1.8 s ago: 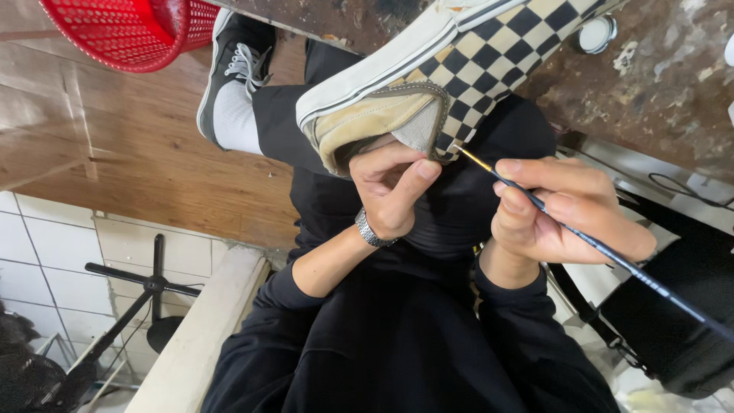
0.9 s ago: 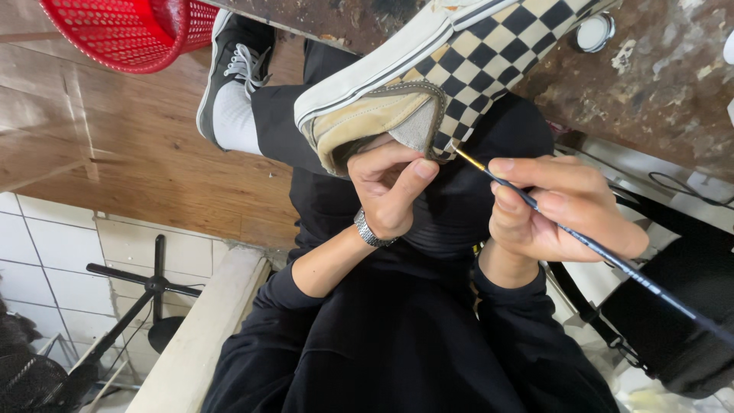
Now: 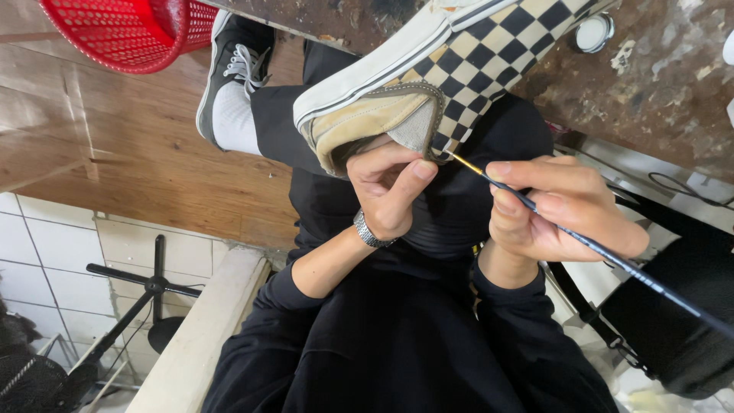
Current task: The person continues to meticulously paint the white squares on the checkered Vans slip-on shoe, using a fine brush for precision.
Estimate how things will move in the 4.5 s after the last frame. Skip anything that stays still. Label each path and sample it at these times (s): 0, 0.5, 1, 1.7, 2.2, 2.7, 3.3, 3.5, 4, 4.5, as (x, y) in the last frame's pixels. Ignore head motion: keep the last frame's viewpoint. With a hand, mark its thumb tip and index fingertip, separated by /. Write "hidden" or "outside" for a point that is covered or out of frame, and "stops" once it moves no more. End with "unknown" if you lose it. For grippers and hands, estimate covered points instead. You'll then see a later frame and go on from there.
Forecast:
checkered slip-on shoe: (447, 75) (446, 75) (446, 75) (446, 76) (447, 75) (447, 76) (380, 51) (379, 50) (395, 81) (408, 198)
fine blue-handled paintbrush: (589, 242) (592, 238) (590, 246) (591, 238) (591, 235) (591, 235) outside outside outside outside
left hand: (429, 164)/(428, 163) (428, 162)/(426, 163) (428, 163)/(427, 162) (427, 162)/(427, 164) (430, 163)/(428, 163) (430, 163)/(428, 163) (312, 121)/(325, 117) (301, 120)/(320, 120) (328, 128)/(341, 114) (373, 186)/(394, 179)
right hand: (511, 197)/(564, 207) (512, 190)/(565, 203) (507, 197)/(562, 207) (517, 196)/(568, 202) (519, 190)/(568, 199) (517, 195)/(565, 200) (704, 77)/(664, 59) (678, 51)/(638, 46) (665, 40)/(629, 40) outside

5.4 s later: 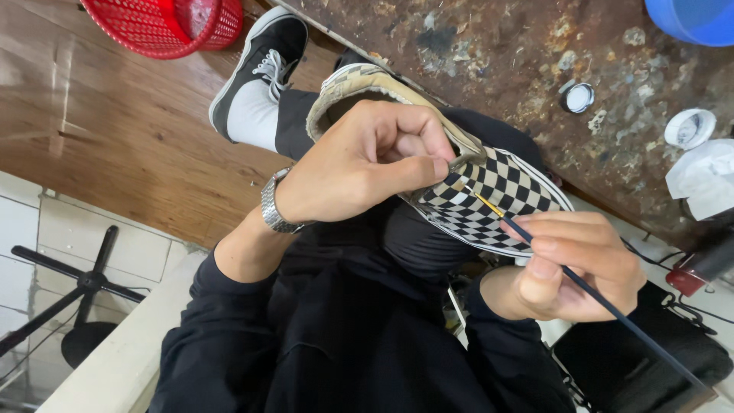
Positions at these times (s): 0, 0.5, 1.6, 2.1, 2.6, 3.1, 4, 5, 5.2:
fine blue-handled paintbrush: (591, 290) (576, 285) (570, 283) stops
right hand: (541, 254)/(549, 248) (533, 252)/(534, 241) (525, 255)/(530, 243) (527, 252)/(531, 238) stops

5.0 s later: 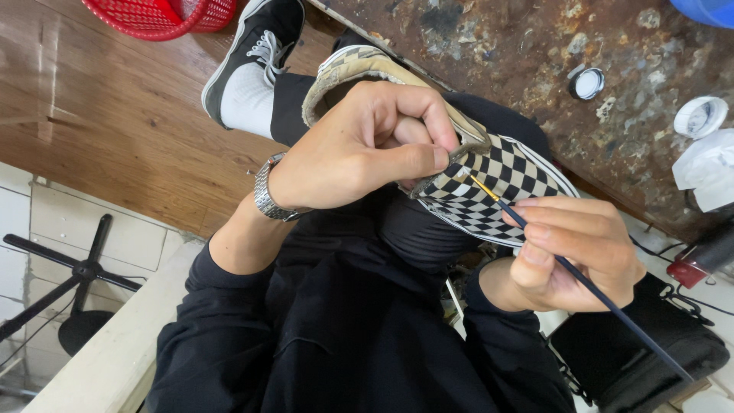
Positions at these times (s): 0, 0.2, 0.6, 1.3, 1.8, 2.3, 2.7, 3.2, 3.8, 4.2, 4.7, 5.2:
fine blue-handled paintbrush: (579, 276) (577, 277) (579, 276) (578, 276) (579, 274) (580, 275) (579, 276) (581, 276) (581, 275) (584, 276) (585, 276) (677, 142)
right hand: (533, 240)/(539, 230) (533, 240)/(537, 232) (532, 242)/(539, 232) (532, 245)/(539, 234) (533, 243)/(539, 232) (533, 243)/(539, 232) (532, 242)/(538, 235) (532, 243)/(540, 230) (534, 244)/(541, 229) (534, 244)/(539, 232) (532, 245)/(539, 231) (670, 123)/(664, 107)

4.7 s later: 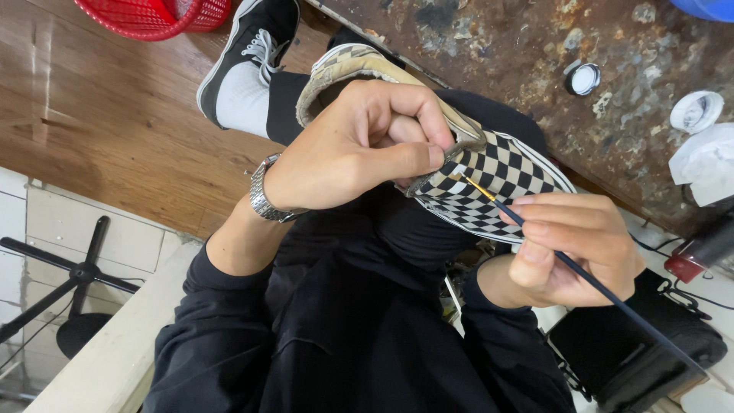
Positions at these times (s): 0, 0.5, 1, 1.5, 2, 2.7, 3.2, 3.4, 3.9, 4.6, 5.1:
checkered slip-on shoe: (451, 157) (457, 159) (463, 157) (469, 165) (473, 156) (468, 156) stops
fine blue-handled paintbrush: (583, 272) (674, 137) (687, 135) outside (610, 270) (598, 271) stops
left hand: (445, 155)/(440, 160) (443, 150)/(447, 156) (451, 142)/(452, 147) (461, 136)/(462, 142) (469, 147)/(470, 156) (464, 152)/(464, 156) stops
right hand: (530, 242)/(536, 228) (666, 118)/(660, 102) (644, 107)/(629, 96) outside (564, 231)/(562, 222) (555, 236)/(553, 225) (549, 239)/(546, 225) (547, 240)/(545, 227) stops

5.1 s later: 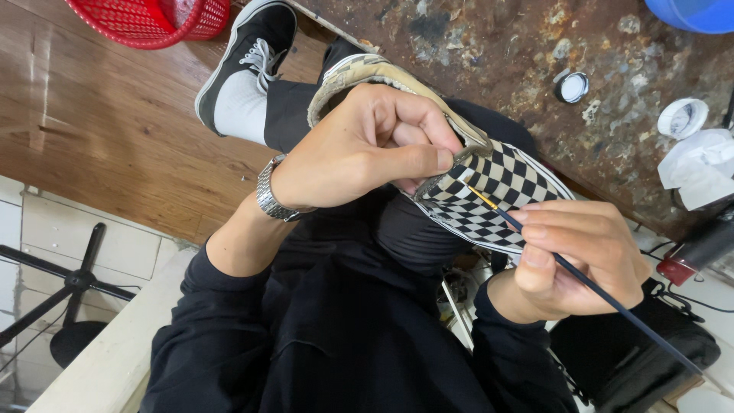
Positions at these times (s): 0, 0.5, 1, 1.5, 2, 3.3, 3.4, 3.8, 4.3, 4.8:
fine blue-handled paintbrush: (580, 276) (582, 274) (584, 274) (585, 274) (587, 273) (586, 275) (587, 274) (588, 273) (586, 276) (608, 281)
right hand: (532, 247)/(535, 232) (535, 242)/(536, 227) (538, 240)/(539, 225) (539, 239)/(539, 224) (536, 239)/(541, 220) (535, 240)/(534, 224) (537, 239)/(538, 225) (538, 241)/(541, 223) (536, 243)/(535, 226) (571, 245)/(572, 245)

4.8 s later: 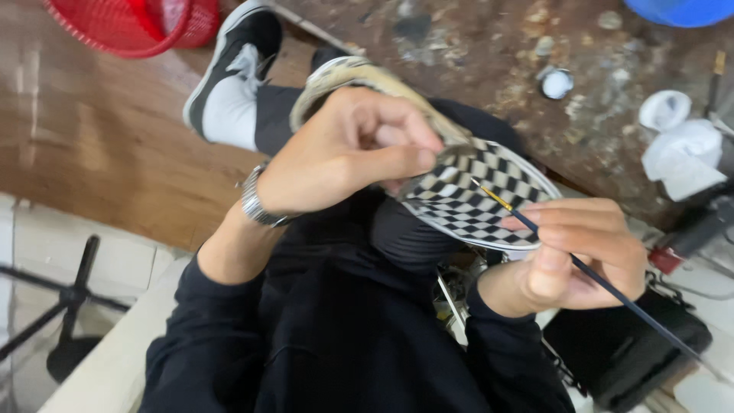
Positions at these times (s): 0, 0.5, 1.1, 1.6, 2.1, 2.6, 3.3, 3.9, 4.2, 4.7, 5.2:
checkered slip-on shoe: (440, 164) (457, 159) (462, 156) (464, 165) (470, 164) (463, 163) stops
fine blue-handled paintbrush: (589, 272) (679, 136) (678, 116) (687, 143) (670, 158) (643, 160) (630, 169) stops
left hand: (435, 157)/(438, 166) (432, 145)/(445, 143) (444, 134)/(457, 136) (454, 134)/(466, 133) (482, 125)/(492, 128) (476, 121)/(486, 125) stops
right hand: (553, 238)/(555, 238) (673, 128)/(666, 115) (606, 95)/(596, 88) (648, 125)/(642, 121) (628, 152)/(590, 156) (591, 155)/(557, 155) (565, 167)/(537, 162) (563, 167)/(536, 163) (564, 159)/(534, 161) (563, 165)/(532, 162) (562, 167)/(533, 165)

